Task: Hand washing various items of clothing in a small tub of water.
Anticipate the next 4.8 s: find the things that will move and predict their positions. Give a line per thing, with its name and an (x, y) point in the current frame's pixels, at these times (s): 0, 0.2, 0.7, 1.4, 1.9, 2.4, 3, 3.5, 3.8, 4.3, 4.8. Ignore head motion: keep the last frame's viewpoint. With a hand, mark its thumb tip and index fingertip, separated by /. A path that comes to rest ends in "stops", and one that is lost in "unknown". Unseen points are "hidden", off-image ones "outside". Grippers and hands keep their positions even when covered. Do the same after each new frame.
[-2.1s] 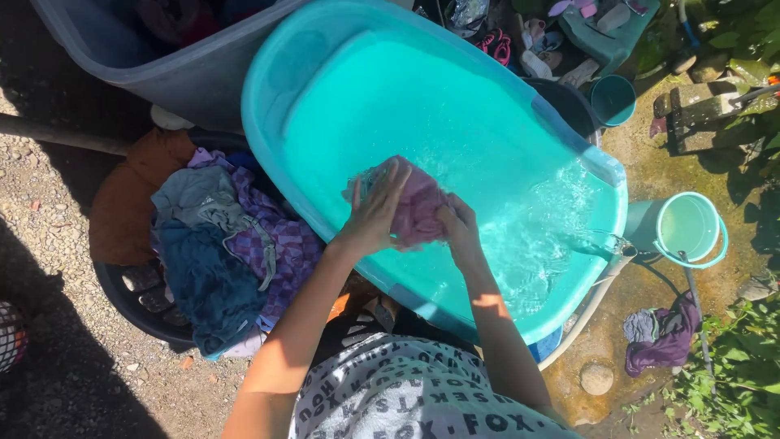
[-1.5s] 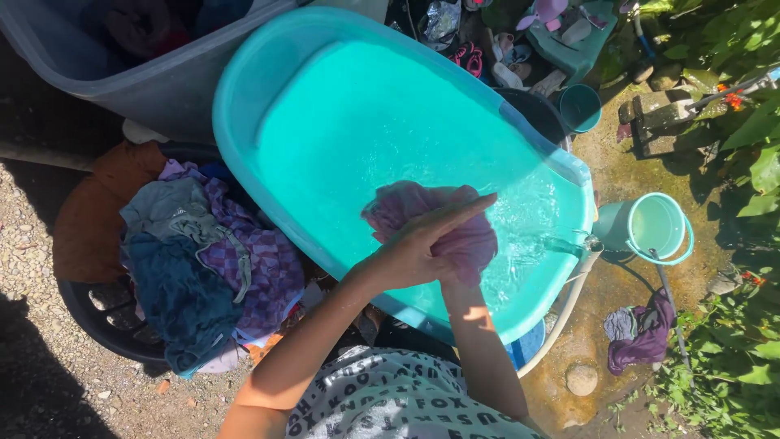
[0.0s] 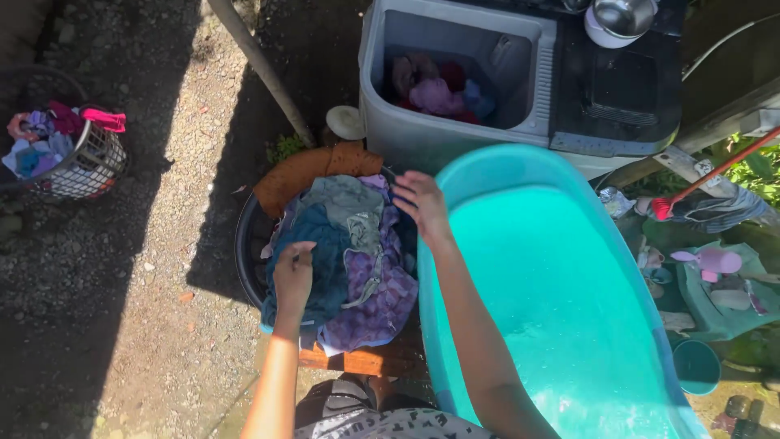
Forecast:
grey-green strappy top: (347, 204) (347, 204) (489, 250) (501, 300) (526, 304) (522, 316) (503, 338) (544, 291) (533, 303) (513, 324) (642, 345)
left hand: (307, 248)/(313, 244) (308, 279)/(312, 272) (422, 251)/(418, 219) (501, 302)/(511, 286) (546, 287)/(547, 292) (525, 307)/(517, 289) (525, 310)/(533, 323) (508, 318)/(502, 305) (497, 297)/(504, 300) (462, 277)/(462, 277) (660, 309)/(682, 255)
right hand: (421, 175)/(415, 167) (360, 235)/(368, 217) (547, 269)/(550, 248) (521, 352)/(533, 342) (547, 304)/(550, 315) (543, 330)/(593, 334) (511, 340)/(518, 320) (588, 358)/(582, 343) (575, 366)/(570, 348) (571, 393)/(585, 381) outside

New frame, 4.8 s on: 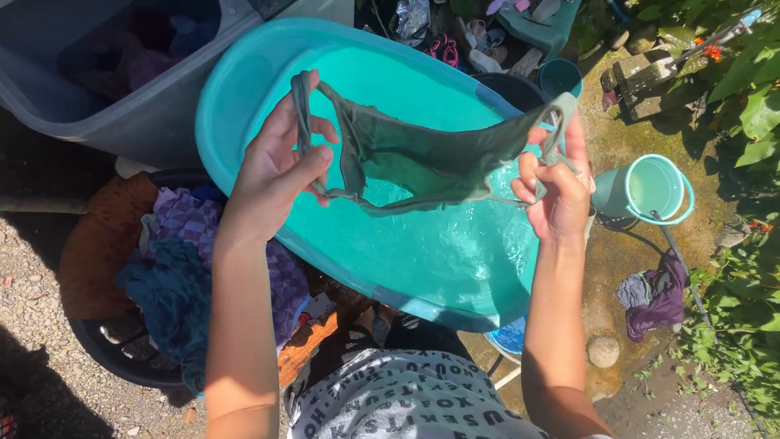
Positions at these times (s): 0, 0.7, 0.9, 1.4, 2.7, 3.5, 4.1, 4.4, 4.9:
grey-green strappy top: (427, 159) (387, 167) (407, 201) (425, 214) (274, 155) (101, 67) stops
dark teal garment: (171, 305) (171, 305) (171, 305) (171, 305) (171, 305) (127, 347) (217, 259) (321, 217) (391, 181)
left hand: (329, 149)/(317, 80) (387, 250)/(365, 176) (417, 227)/(384, 151) (482, 275)/(521, 229) (120, 238)/(116, 200) (146, 367)/(130, 363) (70, 289)/(97, 272) (222, 172)/(190, 156) (374, 229)/(371, 191)
right hand: (536, 168)/(558, 110) (389, 213)/(392, 213) (426, 197)/(421, 190) (471, 189)/(439, 193) (210, 134)/(201, 150) (187, 277)/(182, 260) (262, 258)/(251, 237) (403, 204)/(417, 182) (393, 223)/(398, 190)

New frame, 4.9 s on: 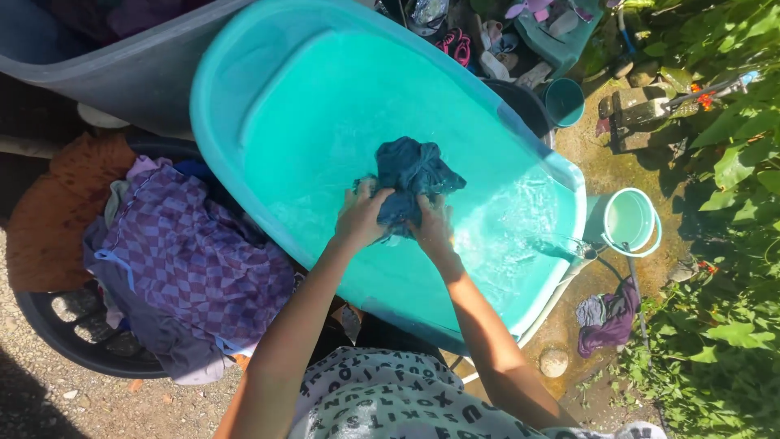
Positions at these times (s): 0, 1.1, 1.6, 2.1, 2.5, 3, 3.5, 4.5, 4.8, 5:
dark teal garment: (412, 180) (376, 211) (412, 225) (423, 215) (465, 240) (481, 223) (464, 232) (420, 230) (437, 226) (407, 220)
left hand: (388, 228)/(392, 189) (356, 188)/(365, 178) (411, 198)/(411, 213) (464, 265)/(453, 223) (464, 251)/(448, 187) (482, 266)/(482, 247) (402, 179)/(397, 183) (438, 251)/(434, 196) (375, 207)/(373, 189) (370, 212)/(377, 216)
right hand: (407, 224)/(418, 191) (402, 197)/(400, 192) (456, 182)/(454, 202) (488, 233)/(478, 215) (474, 281)/(480, 218) (500, 257)/(520, 200) (589, 224)/(599, 214) (442, 237)/(445, 207) (515, 211)/(499, 194) (481, 207)/(492, 181)

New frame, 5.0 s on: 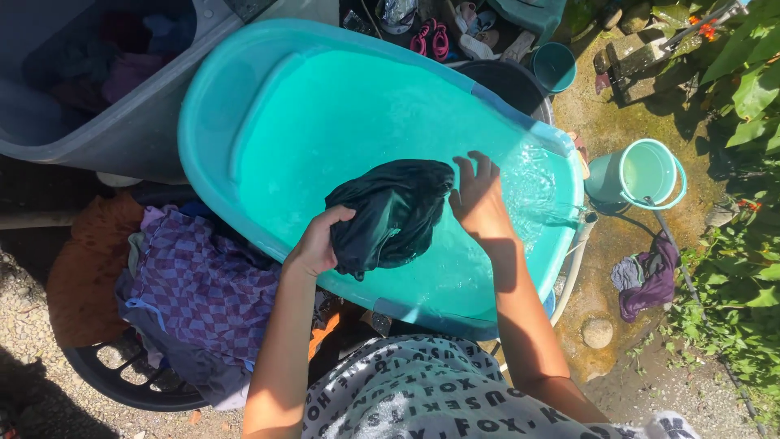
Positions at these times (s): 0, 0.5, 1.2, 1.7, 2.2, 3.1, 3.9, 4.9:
dark teal garment: (390, 213) (377, 227) (405, 225) (377, 178) (381, 201) (395, 200) (368, 208) (393, 206)
left hand: (348, 213)/(357, 215) (345, 192)/(327, 229) (329, 226)/(296, 245) (357, 212)/(341, 203) (311, 192)/(357, 194) (377, 180)/(387, 186) (363, 202)/(376, 187) (387, 230)/(362, 172)
right hand: (451, 186)/(456, 157) (443, 218)/(439, 231) (510, 215)/(498, 201) (412, 208)/(421, 204) (447, 182)/(442, 175) (419, 152)/(432, 150) (348, 241)/(367, 234) (422, 216)/(421, 203)

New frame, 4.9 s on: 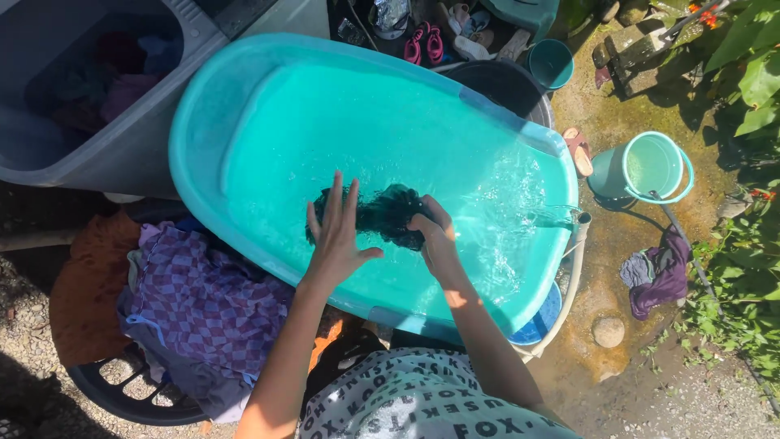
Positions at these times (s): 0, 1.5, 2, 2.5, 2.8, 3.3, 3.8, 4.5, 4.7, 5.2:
dark teal garment: (384, 215) (298, 268) outside hidden hidden hidden hidden hidden hidden hidden
purple checkered garment: (205, 293) (205, 293) (205, 293) (188, 328) (282, 255) (394, 178) (376, 202) (350, 186) (347, 186) (358, 200)
left hand: (379, 238)/(350, 182) (254, 239)/(305, 241) (191, 358)/(190, 352) (195, 342)/(115, 357) (237, 303)/(216, 290) (379, 251)/(371, 207) (300, 195)/(294, 194) (290, 185)/(296, 174) (339, 215)/(331, 187) (333, 178)/(355, 173)
right hand: (414, 223)/(412, 210) (279, 256)/(280, 256) (138, 246)/(144, 238) (193, 318)/(193, 311) (342, 218)/(341, 207) (385, 233)/(397, 200) (401, 213)/(391, 200) (401, 164)/(419, 146) (371, 201)/(381, 173) (336, 221)/(356, 227)

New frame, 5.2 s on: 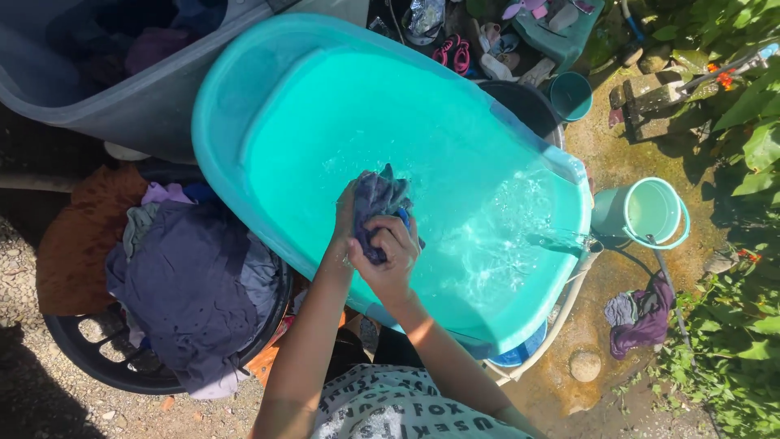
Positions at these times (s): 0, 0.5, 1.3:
purple checkered garment: (383, 211) (393, 213) (341, 232)
left hand: (356, 182)/(378, 181) (362, 211)/(345, 186) (418, 296)/(412, 292)
right hand: (360, 230)/(379, 239) (425, 207)/(438, 194) (443, 301)/(435, 284)

